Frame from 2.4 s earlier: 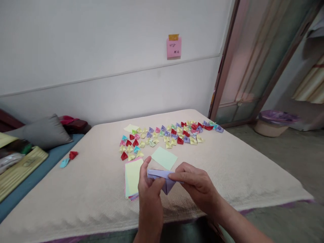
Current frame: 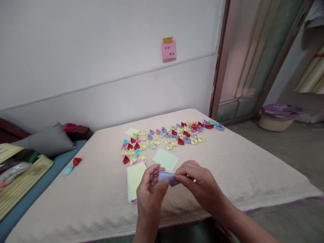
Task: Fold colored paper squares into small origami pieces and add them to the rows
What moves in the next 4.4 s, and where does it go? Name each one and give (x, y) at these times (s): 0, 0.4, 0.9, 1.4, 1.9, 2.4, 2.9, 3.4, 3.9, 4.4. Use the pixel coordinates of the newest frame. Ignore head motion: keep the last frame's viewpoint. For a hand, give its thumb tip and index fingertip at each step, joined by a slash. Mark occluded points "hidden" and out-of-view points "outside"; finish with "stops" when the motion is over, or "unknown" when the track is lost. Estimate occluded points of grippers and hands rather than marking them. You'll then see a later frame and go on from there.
purple folded origami paper: (169, 178) (166, 177) (165, 178) (169, 181) (171, 186) (170, 184) (172, 186) (164, 182) (164, 183) (173, 189)
left hand: (165, 177)/(159, 166) (156, 173)/(158, 175) (155, 173)/(160, 180) (163, 175)/(156, 166) (161, 173)/(164, 178) (172, 178)/(168, 181) (161, 172)/(168, 176) (159, 172)/(158, 175) (159, 172)/(159, 173) (166, 175)/(167, 180)
right hand: (175, 175)/(175, 181) (175, 175)/(174, 179) (174, 175)/(174, 181) (173, 175)/(175, 183) (174, 178)/(174, 186) (174, 178)/(175, 186) (175, 179)/(178, 185) (174, 180)/(175, 185) (173, 178)/(173, 183) (173, 181)/(174, 183)

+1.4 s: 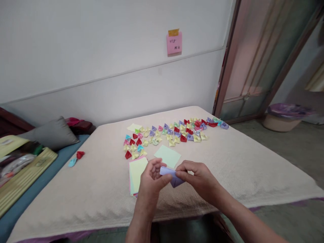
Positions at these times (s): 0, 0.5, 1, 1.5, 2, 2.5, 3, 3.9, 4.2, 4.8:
purple folded origami paper: (173, 176) (174, 181) (173, 179) (176, 181) (167, 178) (167, 179) (176, 185) (169, 178) (167, 176) (166, 175)
left hand: (166, 170)/(159, 162) (165, 169)/(168, 173) (175, 174)/(171, 176) (165, 167)/(172, 172) (163, 167)/(161, 171) (163, 168)/(162, 169) (169, 171)/(170, 175) (161, 169)/(156, 163) (160, 169)/(158, 165) (161, 168)/(162, 166)
right hand: (177, 171)/(178, 179) (177, 174)/(178, 181) (178, 174)/(179, 182) (179, 175)/(181, 181) (177, 176)/(178, 180) (176, 174)/(176, 179) (177, 177)/(177, 179) (173, 173)/(173, 180) (171, 173)/(171, 180) (171, 173)/(171, 180)

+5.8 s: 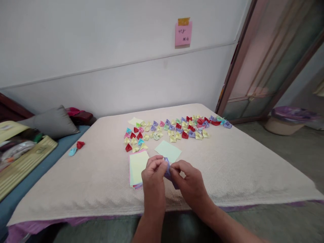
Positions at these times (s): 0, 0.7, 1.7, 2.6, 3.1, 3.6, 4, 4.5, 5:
purple folded origami paper: (169, 171) (171, 178) (177, 187) (187, 170) (178, 170) (178, 166) (179, 167) (178, 165) (182, 172)
left hand: (165, 162)/(168, 164) (168, 160)/(164, 157) (172, 165)/(167, 175) (175, 172)/(173, 179) (177, 164)/(177, 171) (180, 165)/(180, 171) (180, 165)/(181, 172) stops
right hand: (171, 167)/(172, 176) (172, 169)/(175, 173) (173, 174)/(176, 178) (193, 153)/(194, 157) (188, 158)/(186, 156) (184, 163)/(182, 160) (183, 162)/(181, 160) (182, 161)/(180, 168) (182, 160)/(186, 169)

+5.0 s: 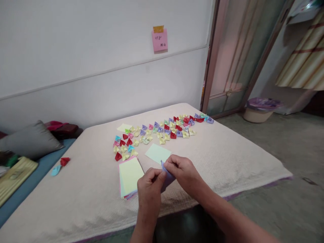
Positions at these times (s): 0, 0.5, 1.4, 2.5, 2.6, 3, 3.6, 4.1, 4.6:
purple folded origami paper: (167, 176) (165, 176) (163, 181) (172, 170) (172, 170) (163, 173) (163, 173) (159, 179) (157, 175)
left hand: (165, 171)/(166, 177) (162, 170)/(164, 175) (157, 168)/(158, 169) (169, 172)/(170, 178) (168, 170)/(169, 178) (162, 171)/(164, 178) (150, 166)/(151, 166) (150, 168)/(147, 163) (155, 169)/(154, 167)
right hand: (166, 164)/(170, 172) (164, 167)/(167, 169) (161, 172)/(161, 177) (170, 158)/(175, 163) (169, 159)/(174, 164) (166, 160)/(162, 161) (164, 162)/(168, 168) (161, 170)/(163, 177) (159, 170)/(159, 176)

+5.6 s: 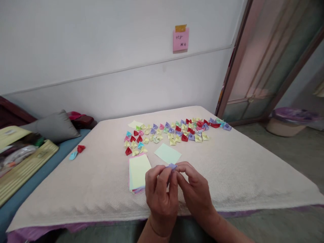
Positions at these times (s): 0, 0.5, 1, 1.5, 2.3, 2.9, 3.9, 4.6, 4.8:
purple folded origami paper: (172, 169) (168, 171) (168, 171) (168, 168) (172, 168) (171, 176) (174, 191) (166, 176) (175, 171)
left hand: (171, 175)/(172, 168) (169, 171)/(169, 168) (168, 172)/(170, 170) (171, 175)/(175, 173) (170, 171)/(174, 172) (172, 169)/(174, 173) (173, 173)/(171, 176) (155, 162)/(154, 171) (164, 167)/(161, 173)
right hand: (175, 170)/(173, 174) (173, 169)/(172, 175) (174, 170)/(173, 175) (175, 171)/(173, 174) (175, 171)/(172, 176) (176, 170)/(174, 175) (174, 175)/(179, 183) (176, 176)/(179, 182) (184, 160)/(187, 166)

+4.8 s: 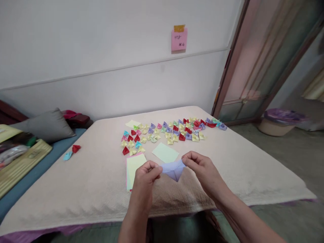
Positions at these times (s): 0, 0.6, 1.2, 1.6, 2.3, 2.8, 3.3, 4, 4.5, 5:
purple folded origami paper: (173, 170) (182, 178) (174, 172) (176, 171) (176, 170) (180, 178) (180, 184) (185, 171) (184, 167) (175, 169)
left hand: (162, 166)/(159, 172) (180, 179)/(175, 167) (173, 167)/(174, 173) (174, 169)/(175, 174) (174, 170)/(176, 170) (177, 171)/(180, 172) (180, 174)/(181, 175) (178, 173)/(177, 179) (175, 172)/(175, 166) (164, 173)/(163, 166)
right hand: (182, 159)/(185, 165) (184, 164)/(188, 170) (180, 163)/(176, 160) (180, 162)/(178, 164) (178, 163)/(179, 169) (183, 159)/(181, 158) (182, 171)/(179, 167) (187, 155)/(191, 163) (191, 151)/(195, 161) (187, 163)/(188, 162)

